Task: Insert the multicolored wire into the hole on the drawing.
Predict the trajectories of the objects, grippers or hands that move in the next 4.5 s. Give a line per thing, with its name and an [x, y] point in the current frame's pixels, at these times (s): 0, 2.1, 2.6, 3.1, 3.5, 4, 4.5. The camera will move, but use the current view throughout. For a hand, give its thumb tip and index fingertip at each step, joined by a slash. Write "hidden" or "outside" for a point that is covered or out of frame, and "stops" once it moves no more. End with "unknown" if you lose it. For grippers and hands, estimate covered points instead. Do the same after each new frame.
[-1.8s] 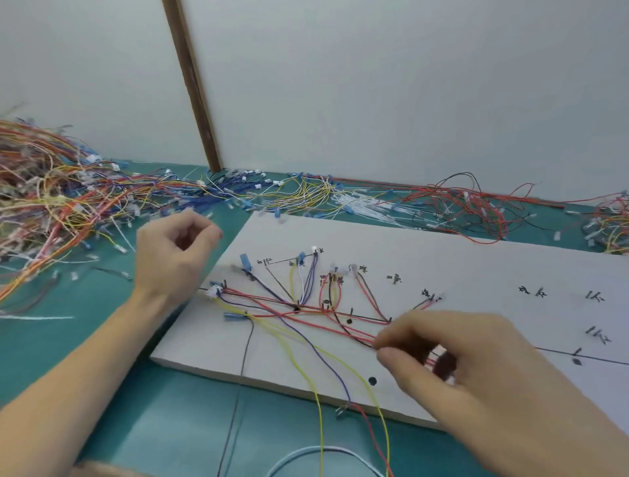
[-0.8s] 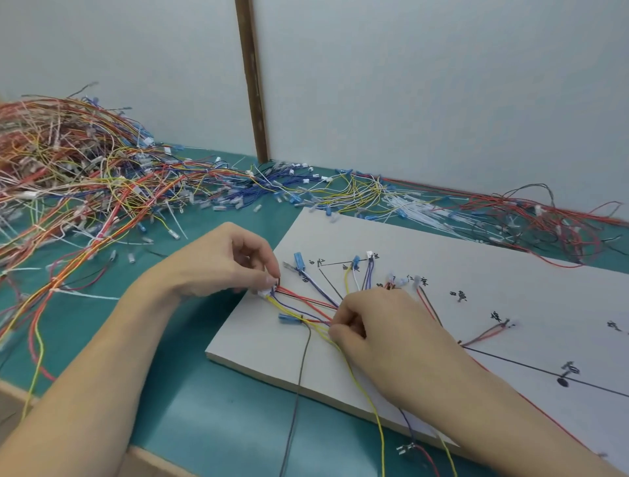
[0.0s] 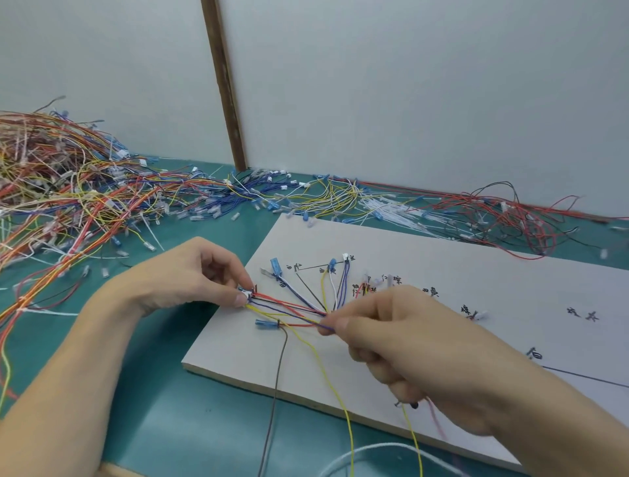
purple, red and white wire with blue connector: [432, 413] [495, 345] [448, 242] [364, 252] [350, 239] [366, 238] [350, 235]
left hand: [248, 303]/[251, 289] [338, 317]/[341, 309] [331, 311]/[343, 306] stops

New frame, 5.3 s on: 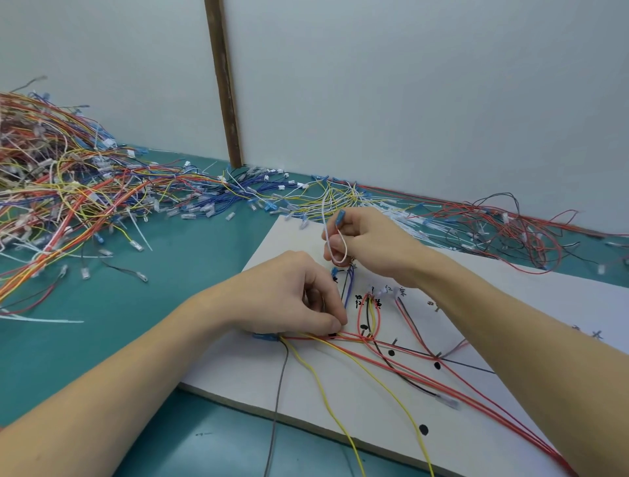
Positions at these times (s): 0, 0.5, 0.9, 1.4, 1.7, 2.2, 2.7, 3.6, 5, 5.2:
purple, red and white wire with blue connector: [341, 239] [342, 242] [341, 250] [341, 250] [340, 270] [325, 270] [317, 267] [306, 268] [304, 262] [302, 261]
left hand: [339, 322]/[344, 321] [340, 258]/[347, 220] [333, 256]/[342, 241] [334, 262]/[342, 244] [321, 265]/[328, 263] [312, 274]/[310, 271] [297, 268]/[305, 262] [285, 276]/[298, 261] [288, 275]/[300, 257] [291, 274]/[300, 257]
right hand: [339, 240]/[328, 241] [334, 254]/[329, 250] [330, 261]/[329, 259] [351, 261]/[338, 240] [354, 262]/[343, 250] [356, 256]/[339, 257] [346, 266]/[336, 271] [331, 256]/[320, 257] [329, 160]/[325, 180] [336, 155]/[320, 156]

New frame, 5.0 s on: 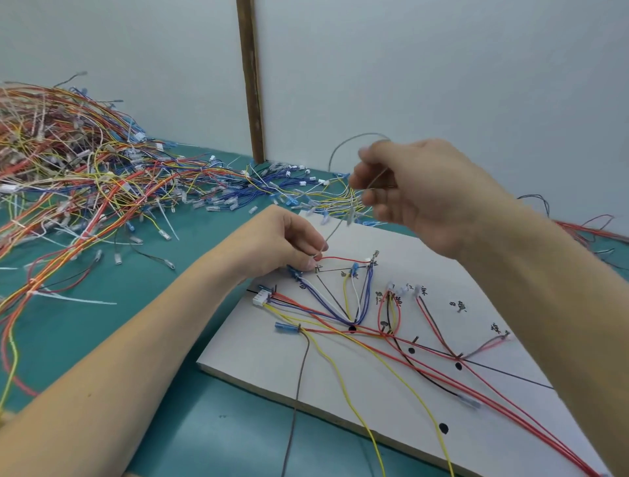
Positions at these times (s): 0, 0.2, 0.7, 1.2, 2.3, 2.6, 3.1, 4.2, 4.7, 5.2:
purple, red and white wire with blue connector: [327, 257] [326, 256] [325, 259] [323, 265] [322, 268] [323, 269] [324, 272] [380, 336] [486, 375] [341, 296]
left hand: [309, 269]/[322, 252] [312, 268]/[323, 252] [314, 266]/[321, 257] [307, 270]/[319, 260] [303, 262]/[317, 259] [304, 261]/[317, 259] [311, 275]/[327, 265] [356, 322]/[366, 323] [475, 348]/[482, 350] [555, 382]/[561, 385]
right hand: [358, 155]/[353, 175] [366, 150]/[351, 150] [418, 233]/[367, 241] [354, 300]/[333, 314] [310, 325]/[319, 318] [319, 317]/[327, 326] [346, 330]/[324, 311] [577, 412]/[543, 409] [599, 412]/[603, 412] [583, 381]/[588, 374]

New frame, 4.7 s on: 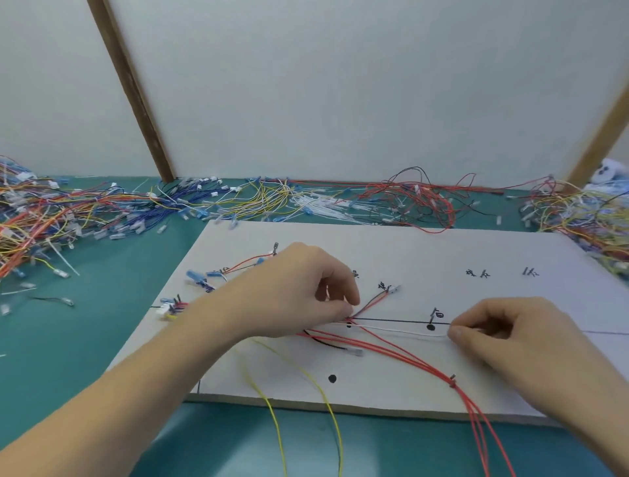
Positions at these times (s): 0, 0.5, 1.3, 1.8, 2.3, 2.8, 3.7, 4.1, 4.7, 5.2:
purple, red and white wire with blue connector: [364, 326] [235, 292] stops
long yellow wire: [319, 389] [319, 389] [319, 389] [319, 389] [319, 389] [319, 389] [319, 389] [319, 389] [319, 389] [248, 344]
left hand: [351, 305]/[356, 305] [422, 317]/[426, 318] [428, 312]/[437, 307] [432, 312]/[436, 304] [430, 312]/[437, 307] [428, 314]/[436, 311] [428, 312]/[433, 316] [409, 291]/[420, 282] [171, 305]/[176, 297] [169, 318]/[172, 307]
right hand: [448, 331]/[444, 328] [442, 310]/[439, 303] [444, 319]/[437, 318] [436, 319]/[434, 325] [436, 319]/[441, 327] [441, 322]/[438, 330] [443, 326]/[442, 331] [444, 317]/[443, 322] [315, 368]/[312, 358] [261, 343]/[249, 330]

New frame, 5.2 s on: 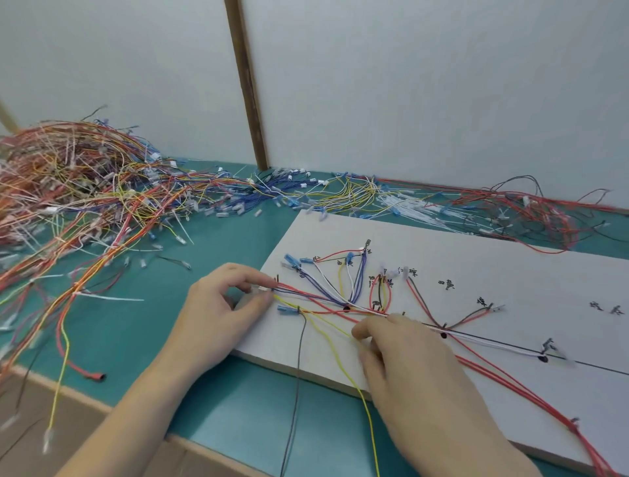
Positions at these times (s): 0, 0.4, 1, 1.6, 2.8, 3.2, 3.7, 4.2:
long yellow wire: [344, 332] [402, 326] [491, 319] [479, 336] [472, 334] [485, 333] [478, 313] [450, 296]
left hand: [270, 294]/[275, 284] [273, 292]/[280, 288] [273, 292]/[279, 289] [267, 287]/[271, 276] [422, 302]/[425, 302] [450, 324]/[454, 324] [443, 326]/[451, 326] [445, 325]/[451, 326]
right hand: [359, 335]/[346, 319] [392, 310]/[372, 305] [625, 332]/[516, 331] [542, 333]/[537, 333] [507, 334]/[517, 351] [510, 330]/[519, 344] [491, 299]/[506, 302] [451, 283]/[463, 283]

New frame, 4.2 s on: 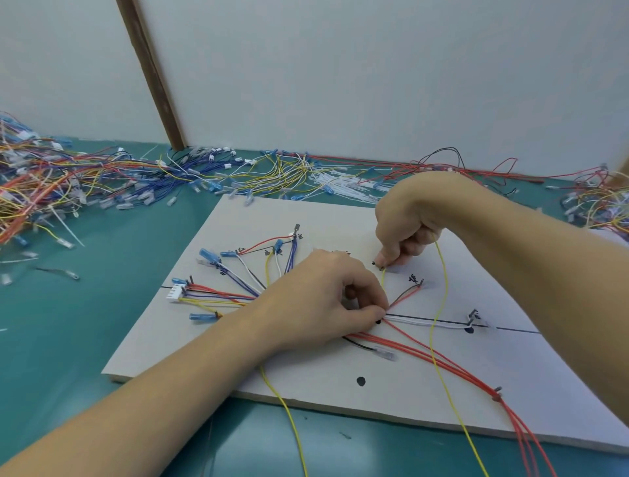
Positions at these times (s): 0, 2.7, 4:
long yellow wire: [383, 275] hidden [396, 318]

